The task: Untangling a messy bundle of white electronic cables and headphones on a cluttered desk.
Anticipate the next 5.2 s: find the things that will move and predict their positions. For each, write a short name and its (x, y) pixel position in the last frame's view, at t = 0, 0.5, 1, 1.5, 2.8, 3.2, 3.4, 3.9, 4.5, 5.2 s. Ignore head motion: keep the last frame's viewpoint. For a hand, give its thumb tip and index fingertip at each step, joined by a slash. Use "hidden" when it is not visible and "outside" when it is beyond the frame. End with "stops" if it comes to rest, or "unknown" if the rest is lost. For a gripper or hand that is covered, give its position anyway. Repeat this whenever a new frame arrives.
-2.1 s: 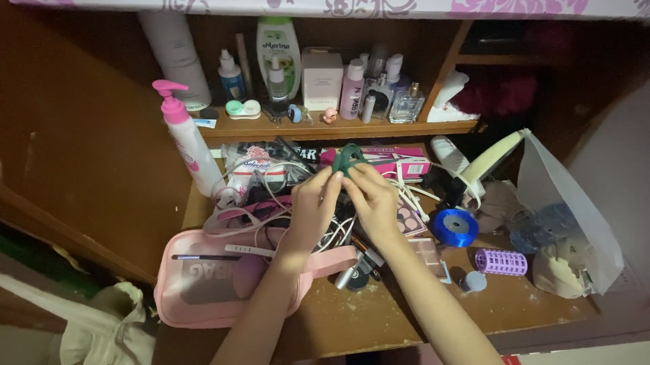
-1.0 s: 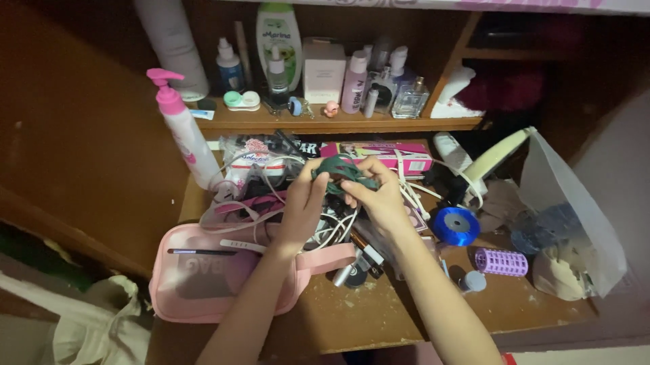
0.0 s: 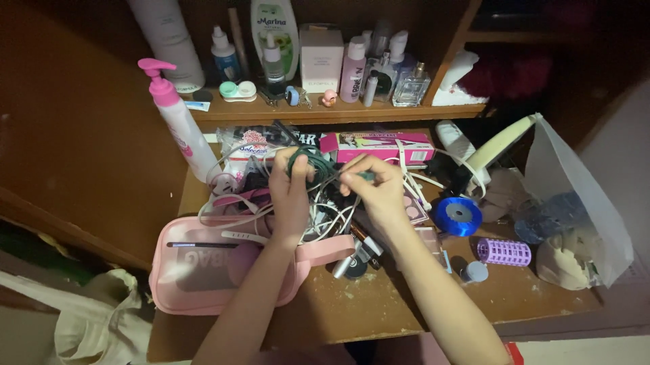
dark green cable: (317, 167) (319, 169) (333, 177) (335, 178) (338, 181) (333, 178) (333, 180) (325, 179) (323, 179) (310, 175)
left hand: (300, 155)/(306, 157) (311, 159)/(313, 161) (335, 170)/(335, 169) (336, 170)/(338, 166) (337, 173)/(340, 172) (323, 165)/(330, 164) (322, 165)/(331, 164) (313, 163)/(322, 158) (310, 160)/(318, 158) (303, 156)/(305, 160)
right hand: (340, 173)/(343, 178) (325, 180)/(325, 175) (334, 183)/(335, 172) (337, 180)/(337, 159) (339, 185)/(337, 171) (353, 172)/(335, 157) (344, 170)/(333, 158) (341, 183)/(337, 167) (344, 179)/(340, 183) (329, 182)/(331, 181)

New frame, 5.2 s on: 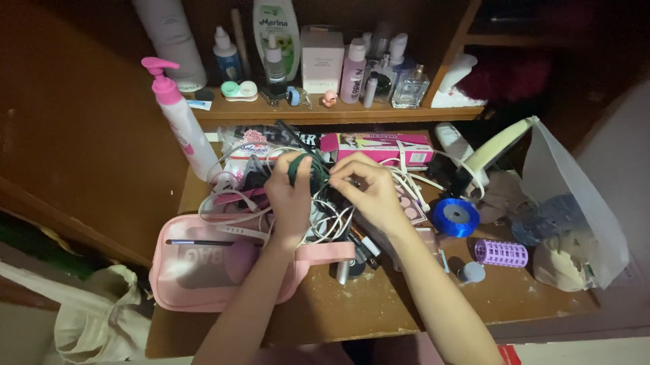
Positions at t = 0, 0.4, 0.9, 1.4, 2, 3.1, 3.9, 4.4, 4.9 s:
left hand: (304, 155)/(306, 159) (313, 159)/(304, 161) (321, 164)/(311, 159) (325, 163)/(312, 161) (324, 171)/(317, 166) (326, 166)/(318, 167) (329, 164)/(322, 165) (319, 161)/(306, 160) (324, 166)/(311, 164)
right hand: (329, 181)/(331, 180) (321, 187)/(321, 188) (333, 172)/(336, 172) (330, 176)/(333, 178) (333, 174)/(334, 174) (335, 172)/(340, 153) (348, 159)/(349, 161) (329, 177)/(329, 172) (337, 172)/(336, 170)

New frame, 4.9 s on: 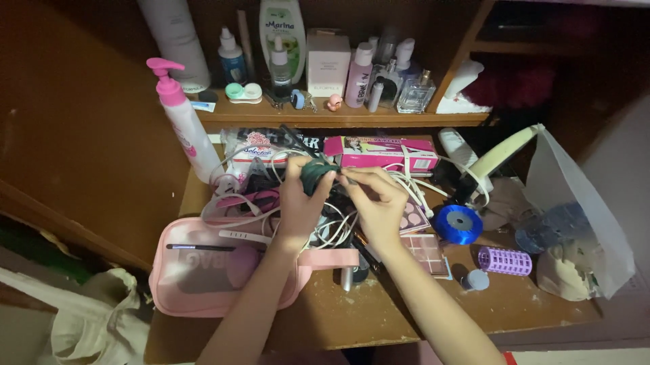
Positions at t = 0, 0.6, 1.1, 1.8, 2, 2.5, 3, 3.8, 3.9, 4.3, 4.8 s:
dark green cable: (317, 175) (320, 175) (312, 170) (319, 173) (313, 169) (320, 174) (339, 172) (344, 183) (343, 180) (342, 180) (331, 178)
left hand: (328, 171)/(315, 168) (330, 168)/(323, 162) (324, 166)/(317, 161) (325, 174)/(327, 164) (323, 167)/(322, 157) (334, 170)/(331, 159) (332, 168)/(330, 153) (337, 172)/(339, 173) (334, 168)/(338, 171) (343, 173)/(335, 166) (322, 164)/(329, 178)
right hand: (342, 178)/(342, 175) (354, 170)/(355, 164) (336, 184)/(335, 183) (337, 182)/(334, 181) (331, 184)/(326, 183) (356, 170)/(354, 166) (349, 170)/(350, 159) (347, 172)/(356, 161) (350, 166)/(352, 157) (357, 162)/(350, 152) (341, 173)/(338, 157)

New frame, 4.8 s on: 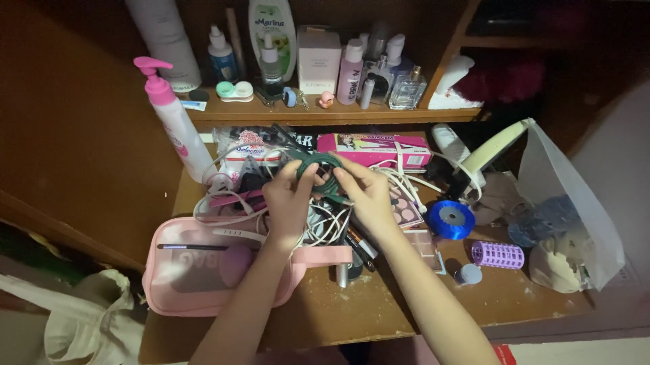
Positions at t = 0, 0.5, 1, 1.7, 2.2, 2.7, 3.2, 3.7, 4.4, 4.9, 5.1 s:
dark green cable: (323, 175) (328, 177) (334, 179) (430, 188) (442, 191) stops
white charging cable: (324, 225) (324, 225) (324, 225) (324, 225) (324, 225) (348, 210) (335, 208) (335, 204) (293, 157) (290, 169) (285, 164)
left hand: (315, 162)/(322, 176) (318, 167)/(329, 173) (320, 172)/(328, 177) (363, 204)/(364, 191) (366, 210)/(367, 194) (331, 189)/(356, 190) (315, 181)/(345, 178) (342, 182)/(342, 164) (222, 91)/(245, 84) (216, 101)/(234, 91) (234, 114)/(246, 94)
right hand: (334, 171)/(331, 155) (343, 167)/(336, 156) (353, 160)/(343, 151) (443, 179)/(439, 168) (443, 195)/(446, 179) (389, 199)/(387, 186) (361, 212)/(347, 195) (349, 176)/(342, 176) (349, 173)/(346, 165) (327, 182)/(323, 160) (331, 156)/(328, 158)

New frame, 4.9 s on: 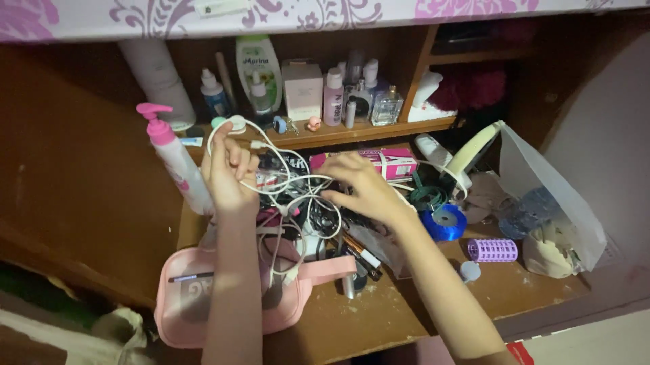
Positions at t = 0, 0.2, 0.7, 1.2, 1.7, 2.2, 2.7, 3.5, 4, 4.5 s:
white charging cable: (287, 190) (282, 184) (306, 191) (288, 188) (306, 187) (318, 190) (314, 190) (317, 186) (324, 191) (336, 191)
left hand: (215, 135)/(230, 124) (232, 145)/(241, 126) (292, 163)/(298, 147) (291, 164)/(305, 147) (297, 162)/(313, 162) (330, 180)/(327, 178) (310, 169)/(316, 155) (323, 184)/(316, 161) (318, 188)/(329, 185) (319, 200)/(334, 196)
right hand: (323, 197)/(318, 177) (324, 173)/(322, 175) (335, 148)/(333, 176) (307, 202)/(323, 210) (342, 164)/(333, 171) (355, 179)/(350, 175) (372, 162)/(364, 147) (377, 155)/(375, 145) (363, 167)/(357, 165) (369, 155)/(372, 148)

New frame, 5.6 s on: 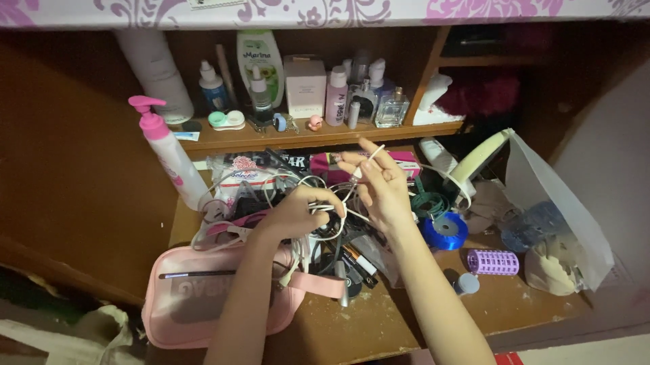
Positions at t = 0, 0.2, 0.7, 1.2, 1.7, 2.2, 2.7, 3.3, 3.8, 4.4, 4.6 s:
white charging cable: (335, 208) (333, 209) (320, 204) (307, 194) (311, 183) (328, 193) (327, 197) (349, 195) (327, 176) (319, 190) (311, 184)
left hand: (322, 216)/(344, 214) (319, 210)/(344, 208) (311, 199)/(327, 192) (285, 163)/(273, 142) (353, 196)/(350, 181) (318, 176)/(332, 160) (330, 172)/(333, 167) (338, 199)/(347, 193) (304, 175)/(313, 170) (312, 175)/(324, 174) (300, 169)/(313, 168)
right hand: (366, 163)/(362, 141) (366, 161)/(359, 154) (341, 187)/(328, 189) (355, 176)/(363, 189) (349, 179)/(358, 191) (355, 182)/(369, 205) (372, 180)/(374, 197) (411, 146)/(412, 144) (396, 148)/(391, 173) (343, 152)/(353, 175) (328, 146)/(332, 165)

